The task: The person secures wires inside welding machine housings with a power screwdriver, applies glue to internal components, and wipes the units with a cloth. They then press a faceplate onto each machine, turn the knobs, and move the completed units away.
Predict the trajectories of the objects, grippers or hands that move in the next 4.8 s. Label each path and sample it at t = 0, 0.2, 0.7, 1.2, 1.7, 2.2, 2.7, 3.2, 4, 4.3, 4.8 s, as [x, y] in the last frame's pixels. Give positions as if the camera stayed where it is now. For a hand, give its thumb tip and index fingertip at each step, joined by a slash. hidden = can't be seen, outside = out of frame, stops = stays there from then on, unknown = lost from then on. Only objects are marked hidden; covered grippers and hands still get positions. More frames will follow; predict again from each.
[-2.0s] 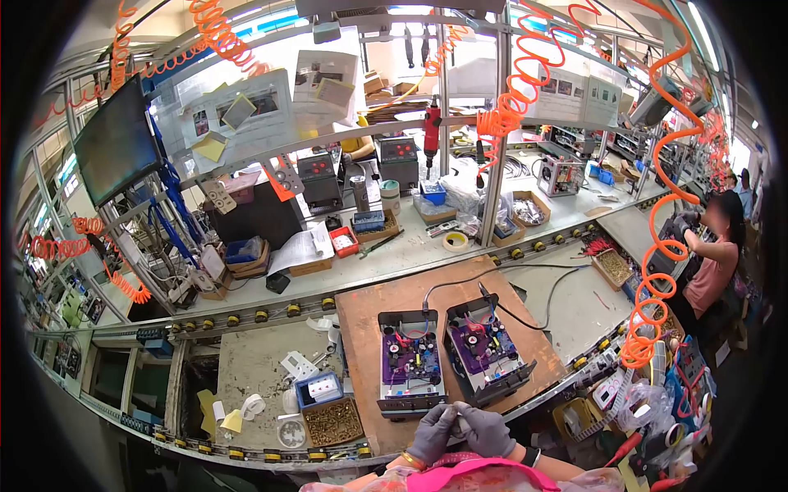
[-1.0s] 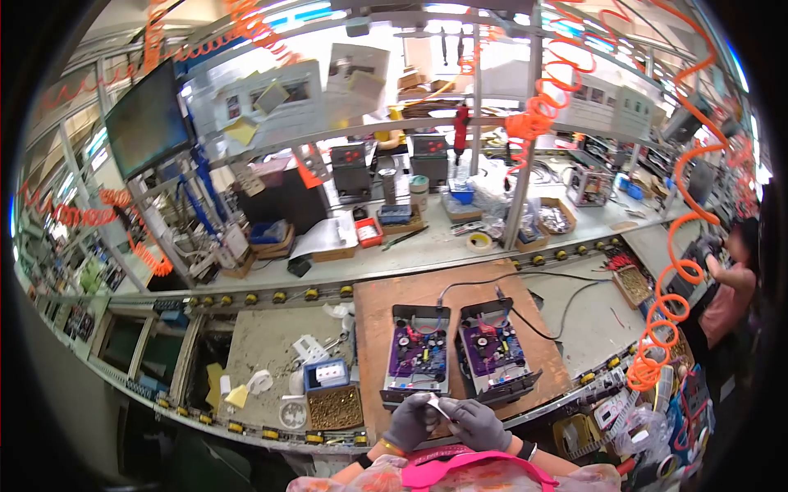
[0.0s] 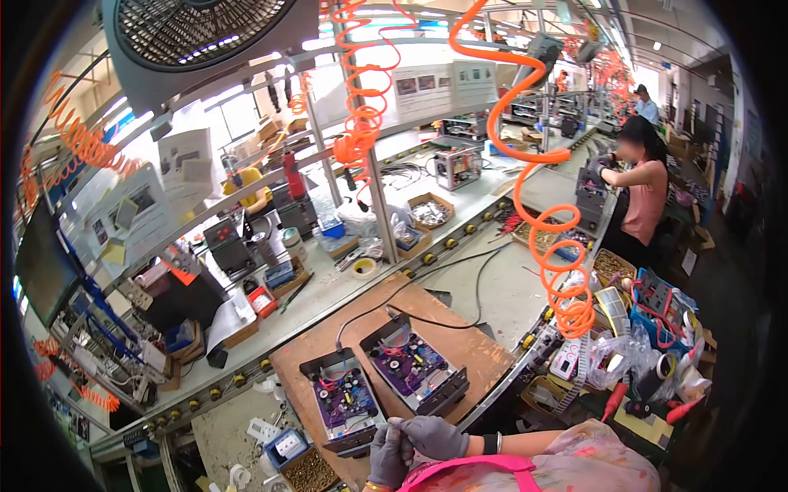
white and red faceplate sticker: [395, 424] [396, 422] [396, 423] [395, 428] [410, 446] [416, 462] [437, 451] [457, 419] [451, 418] [449, 400] [444, 395]
white sticker backing paper: hidden hidden hidden hidden hidden [422, 486] [446, 473] [402, 459] [438, 476] [439, 461] [438, 455]
left hand: [390, 424]/[402, 426] [392, 422]/[404, 427] [392, 422]/[402, 434] [398, 434]/[404, 430] [414, 460]/[418, 456] [417, 467]/[421, 466] [439, 461]/[444, 462] [362, 483]/[361, 480] [434, 443]/[438, 440] [433, 423]/[435, 421] [430, 415]/[429, 410]
right hand: [407, 436]/[394, 421] [408, 433]/[394, 414] [405, 435]/[394, 418] [407, 440]/[396, 423] [421, 458]/[414, 439] [426, 471]/[417, 454] [452, 453]/[441, 448] [485, 401]/[477, 402] [478, 397]/[474, 386] [473, 383]/[470, 384] [469, 379]/[469, 380]

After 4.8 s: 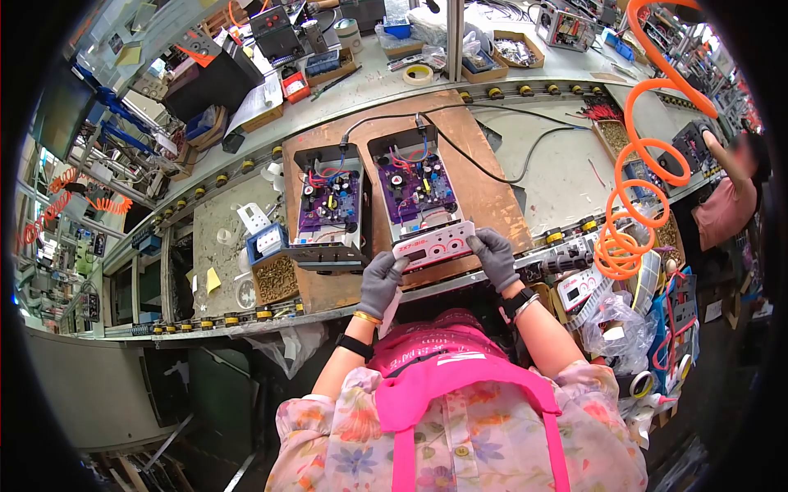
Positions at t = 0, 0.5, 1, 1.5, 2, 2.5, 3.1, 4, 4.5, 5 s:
white sticker backing paper: [390, 312] [389, 309] [388, 308] [389, 312] [384, 321] [366, 327] [332, 350] hidden hidden hidden
left hand: [405, 261]/[409, 254] [404, 259]/[407, 255] [404, 256]/[406, 261] [405, 253]/[399, 261] [406, 251]/[397, 261] [393, 276]/[388, 269] [337, 339]/[345, 322] [347, 298]/[353, 289] [391, 305]/[397, 303] [384, 310]/[392, 308]
right hand: [470, 240]/[470, 242] [468, 239]/[470, 242] [467, 238]/[469, 242] [465, 236]/[471, 242] [462, 237]/[473, 241] [489, 227]/[504, 231] [382, 160]/[386, 132] [481, 270]/[477, 251] [564, 304]/[572, 288] [585, 293]/[588, 286]

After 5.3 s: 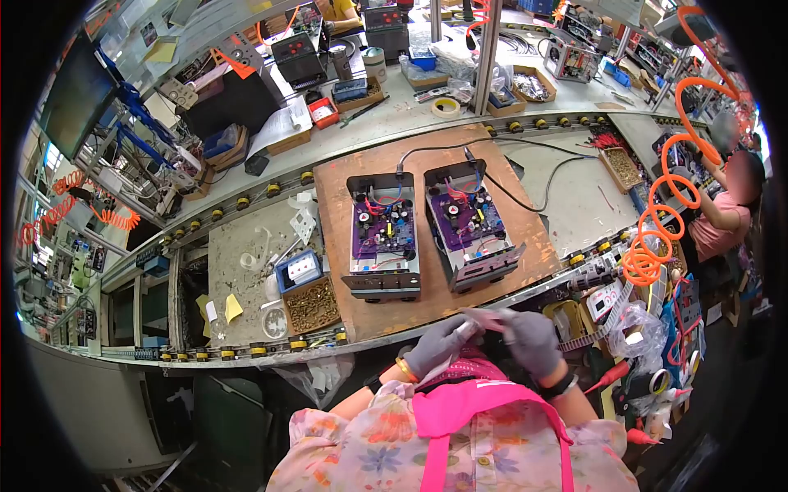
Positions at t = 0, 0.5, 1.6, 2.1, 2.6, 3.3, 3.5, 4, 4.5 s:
white and red faceplate sticker: [488, 320] [401, 324] [382, 315] [398, 312] [380, 310] [383, 287] stops
white sticker backing paper: [441, 365] [383, 376] [357, 362] [316, 359] [318, 361] [333, 339] stops
white sticker backing paper: hidden hidden [384, 333] [341, 345] [347, 350] [357, 321] stops
left hand: [474, 327]/[482, 329] [398, 323]/[409, 333] [368, 329]/[375, 327] [331, 308]/[331, 307] [342, 319]/[346, 317] [350, 296]/[355, 292] stops
right hand: [507, 327]/[505, 315] [416, 345]/[411, 324] [402, 329]/[400, 321] [436, 309]/[434, 305] [412, 312]/[414, 303] [415, 290]/[416, 290] stops

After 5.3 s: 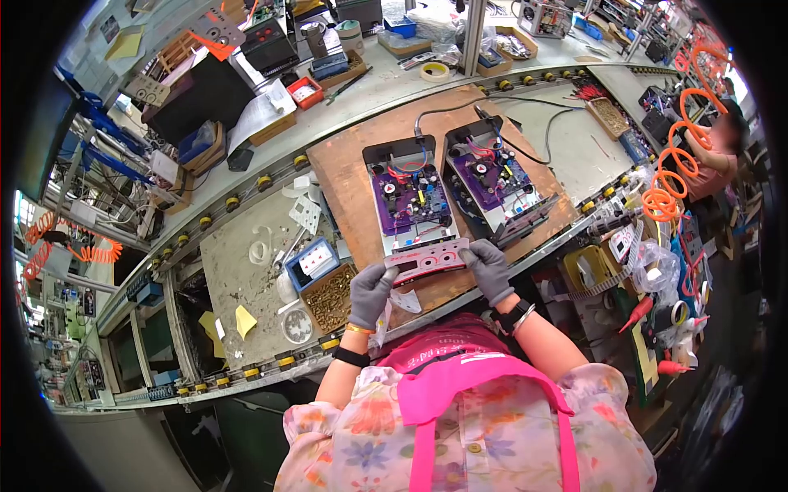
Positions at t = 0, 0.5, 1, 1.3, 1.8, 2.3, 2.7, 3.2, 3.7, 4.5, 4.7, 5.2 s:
white sticker backing paper: [382, 322] [380, 321] [367, 323] [360, 324] [345, 400] hidden hidden hidden hidden hidden hidden hidden
white sticker backing paper: [405, 300] [402, 299] [386, 313] [377, 320] [350, 377] hidden hidden hidden hidden hidden hidden hidden
left hand: [395, 270]/[398, 271] [396, 267]/[392, 277] [398, 266]/[381, 268] [367, 281]/[357, 274] [326, 373]/[335, 366] [317, 382]/[322, 376] [326, 377]/[330, 374] [300, 350]/[308, 351] [479, 293]/[482, 291] [494, 294]/[499, 294] [502, 287]/[511, 287] [491, 291]/[504, 293]
right hand: [462, 253]/[466, 256] [460, 250]/[466, 255] [454, 250]/[473, 250] [462, 257]/[477, 261] [491, 291]/[498, 303] [509, 278]/[515, 287] [554, 282]/[557, 293] [662, 266]/[660, 266] [625, 270]/[627, 273] [657, 265]/[656, 263] [655, 263]/[654, 260] [498, 295]/[493, 285]

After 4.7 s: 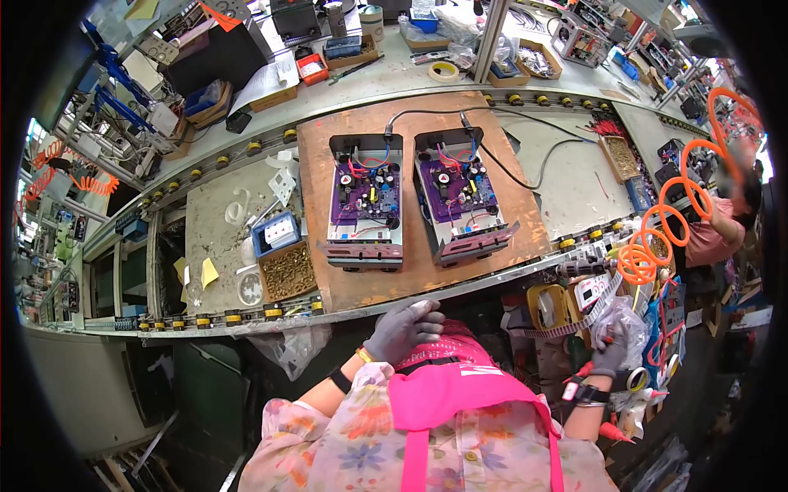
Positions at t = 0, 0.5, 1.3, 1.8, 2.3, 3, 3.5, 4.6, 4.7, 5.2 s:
open welding machine with purple circuit board: [366, 202] [366, 202] [361, 190] [358, 171] stops
orange and black knob: hidden hidden [439, 238] [382, 158] [383, 162] [381, 158] [372, 245] stops
orange and black knob: hidden hidden [366, 274] [364, 248] [369, 249] [366, 233] [371, 218] [363, 165] stops
left hand: [424, 304]/[436, 306] [410, 305]/[424, 311] [355, 252]/[357, 249] [349, 219]/[356, 219] [350, 219]/[358, 212] [335, 202]/[359, 209] [318, 192]/[359, 197] [328, 193]/[363, 208] [330, 194]/[364, 209] [333, 198]/[365, 212]
right hand: [617, 324]/[617, 321] [402, 311]/[399, 300] [414, 241]/[419, 224] [374, 157]/[363, 141] [366, 162]/[361, 144] [365, 162]/[360, 145] [348, 220]/[332, 199] [341, 162]/[341, 148] stops

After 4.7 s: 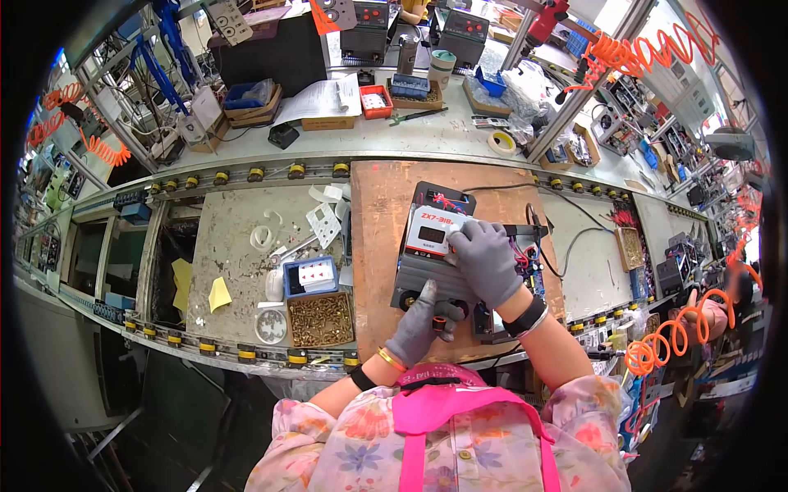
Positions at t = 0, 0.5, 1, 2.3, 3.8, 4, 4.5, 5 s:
open welding machine with purple circuit board: [513, 278] [513, 278] [513, 278] [513, 278] [541, 284] stops
orange and black knob: [452, 250] [450, 251] [427, 324] stops
orange and black knob: [440, 323] [440, 326] [436, 335] hidden [563, 272] stops
left hand: [430, 281]/[457, 301] [432, 285]/[457, 303] [438, 306]/[452, 315] [473, 352]/[491, 376] [550, 335]/[547, 316] stops
right hand: [452, 252]/[456, 241] [451, 248]/[454, 239] [466, 273]/[478, 232] [462, 387]/[469, 373] [576, 285]/[576, 273] [571, 284]/[571, 272] [569, 281]/[567, 276] [593, 326]/[603, 311]

